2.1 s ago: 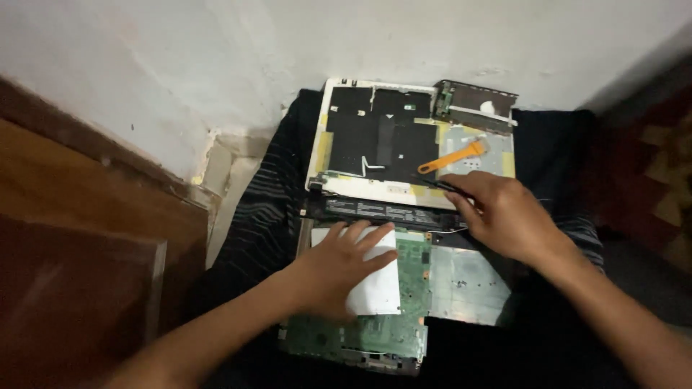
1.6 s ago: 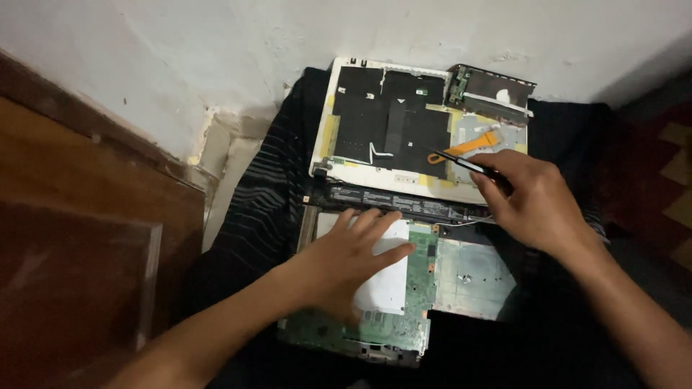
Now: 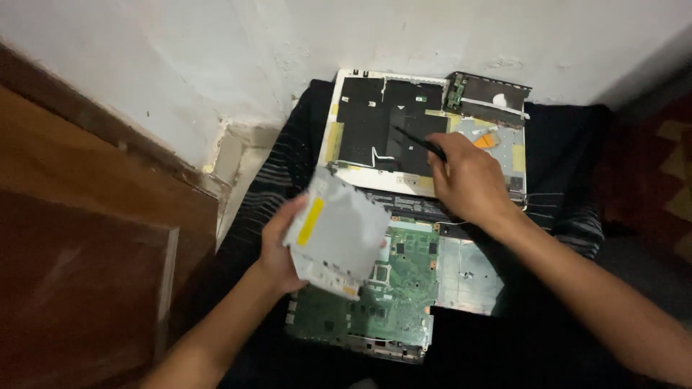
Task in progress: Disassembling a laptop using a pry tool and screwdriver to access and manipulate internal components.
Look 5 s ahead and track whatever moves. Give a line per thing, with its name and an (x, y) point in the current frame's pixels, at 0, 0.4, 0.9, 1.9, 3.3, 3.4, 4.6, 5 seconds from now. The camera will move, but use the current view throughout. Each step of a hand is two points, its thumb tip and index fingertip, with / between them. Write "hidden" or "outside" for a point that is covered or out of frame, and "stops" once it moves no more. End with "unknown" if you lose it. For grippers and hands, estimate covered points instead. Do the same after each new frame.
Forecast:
silver optical disc drive: (338, 234) (381, 264) (372, 259) (368, 257) (368, 257) (368, 257) (368, 257) (375, 252)
black precision screwdriver: (427, 145) (394, 139) (414, 140) (413, 233) (395, 232) (394, 232) (531, 192) (555, 195)
left hand: (298, 204)/(337, 200) (353, 239)/(370, 228) (345, 237)/(353, 220) (363, 258)/(369, 240) (326, 237)/(333, 261) (322, 235)/(330, 262) (487, 270)/(483, 263) (405, 283)/(357, 216)
right hand: (432, 161)/(427, 145) (405, 154)/(398, 139) (417, 154)/(410, 138) (440, 236)/(415, 224) (406, 239)/(398, 217) (407, 239)/(399, 217) (549, 202)/(548, 182) (570, 206)/(567, 187)

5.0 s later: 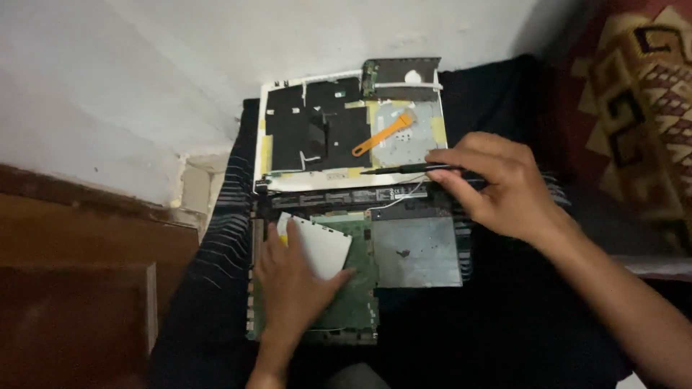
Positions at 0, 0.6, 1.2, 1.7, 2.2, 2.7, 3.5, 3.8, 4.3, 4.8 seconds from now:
silver optical disc drive: (311, 251) (273, 239) (312, 202) (297, 212) (318, 278) (309, 272) stops
black precision screwdriver: (418, 168) (390, 177) (376, 140) (372, 165) (364, 218) (383, 211) (381, 247) (382, 249) (362, 247) (359, 247)
left hand: (350, 273)/(290, 220) (225, 214)/(314, 183) (273, 182)/(309, 180) (260, 194)/(273, 171) (298, 248)/(300, 236) (324, 270)/(289, 225) (361, 293)/(348, 241) (363, 291)/(346, 243) (363, 290)/(347, 244) (365, 255)/(366, 230)
right hand: (433, 175)/(428, 158) (398, 192)/(402, 197) (366, 167)/(364, 174) (367, 178)/(370, 194) (360, 227)/(362, 233) (395, 222)/(380, 204) (383, 260)/(400, 261) (381, 261)/(396, 257) (376, 247)/(393, 268) (348, 236)/(347, 246)

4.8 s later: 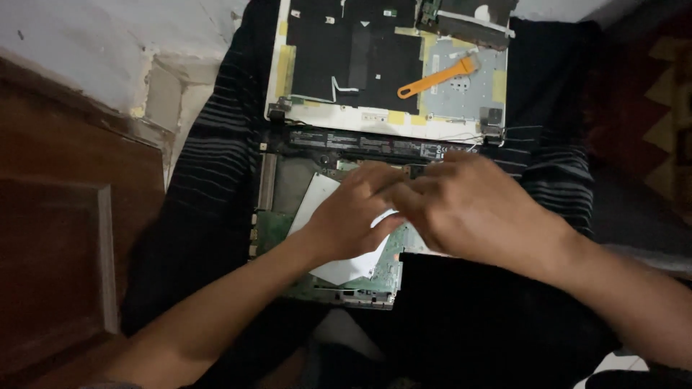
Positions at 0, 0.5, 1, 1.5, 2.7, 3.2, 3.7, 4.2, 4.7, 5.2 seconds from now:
black precision screwdriver: (420, 212) (422, 211) (405, 205) (416, 204) (402, 208) (404, 207) (402, 208) hidden hidden hidden
left hand: (405, 219)/(411, 191) (402, 220)/(400, 208) (387, 218)/(403, 202) (389, 218)/(414, 199) (400, 215)/(400, 206) (384, 216)/(402, 207) (385, 217)/(402, 208) (405, 214)/(416, 205) (414, 215)/(403, 210) (405, 210)/(412, 198)
right hand: (411, 198)/(407, 209) (393, 225)/(453, 221) (406, 199)/(426, 192) (401, 223)/(416, 198) (430, 206)/(401, 202) (411, 206)/(418, 206) (423, 209)/(399, 205) (394, 222)/(383, 196) (401, 208)/(387, 195) (404, 206)/(383, 188)

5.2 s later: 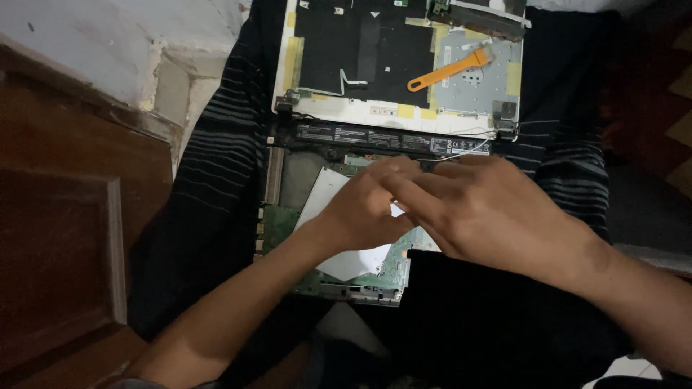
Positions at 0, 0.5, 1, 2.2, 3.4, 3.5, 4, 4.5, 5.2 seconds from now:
black precision screwdriver: hidden hidden hidden (408, 203) (473, 179) (507, 163) (485, 157) (373, 179) (348, 163)
left hand: (414, 206)/(420, 193) (423, 203)/(415, 205) (427, 211)/(411, 201) (422, 210)/(426, 202) (415, 193)/(409, 197) (424, 192)/(414, 198) (389, 182)/(397, 158) (328, 202)/(325, 163) (327, 202)/(322, 166)
right hand: (413, 201)/(391, 183) (410, 213)/(383, 176) (434, 207)/(395, 180) (430, 212)/(406, 189) (479, 174)/(468, 157) (497, 151)/(502, 137) (501, 165)/(498, 146) (378, 184)/(379, 172) (351, 166)/(353, 157)

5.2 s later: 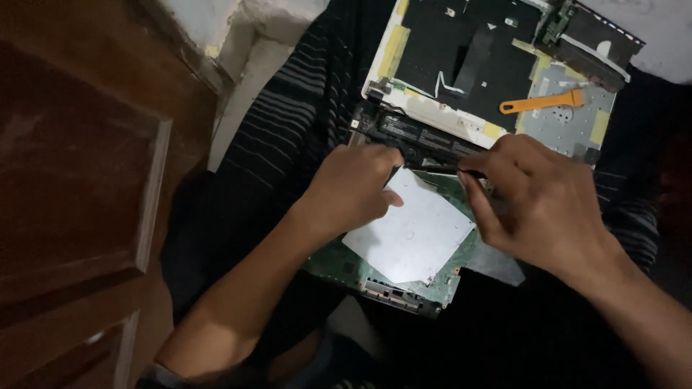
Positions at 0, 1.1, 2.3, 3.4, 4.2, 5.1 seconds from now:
black precision screwdriver: (460, 171) (456, 169) hidden (442, 158) stops
left hand: (396, 201)/(398, 163) (403, 193)/(424, 169) (450, 165)/(440, 178) (461, 166)/(439, 154) (440, 176)/(450, 151) (449, 172)/(465, 148)
right hand: (463, 174)/(469, 166) (476, 167)/(473, 166) (452, 163)/(447, 138) (459, 149)/(450, 137) (458, 160)/(456, 137) (460, 164)/(446, 128)

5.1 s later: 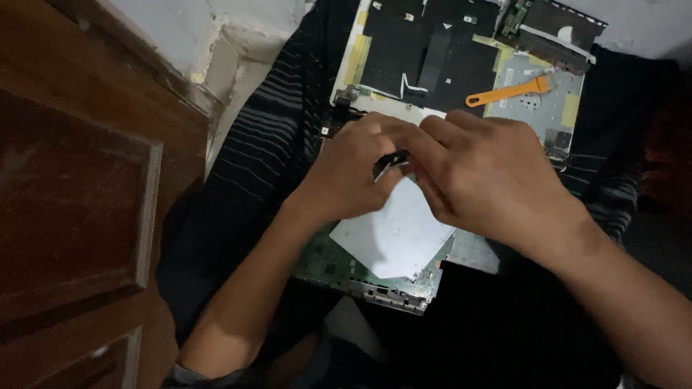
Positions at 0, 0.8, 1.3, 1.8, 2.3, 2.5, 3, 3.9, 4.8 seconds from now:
black precision screwdriver: (397, 158) (392, 159) (390, 162) (415, 160) (482, 165) (506, 177) (598, 190) (483, 272) (445, 290)
left hand: (410, 168)/(424, 144) (411, 168)/(417, 138) (408, 169)/(411, 144) (392, 192)/(393, 163) (424, 196)/(424, 179) (451, 193)/(439, 199) (488, 202)/(472, 206) (405, 302)/(412, 249) (415, 288)/(417, 277)
right hand: (413, 159)/(393, 126) (413, 156)/(401, 138) (398, 170)/(385, 130) (427, 152)/(434, 151) (493, 161)/(490, 154) (522, 173)/(518, 164) (609, 181)/(604, 175) (495, 288)/(481, 267) (451, 304)/(474, 321)

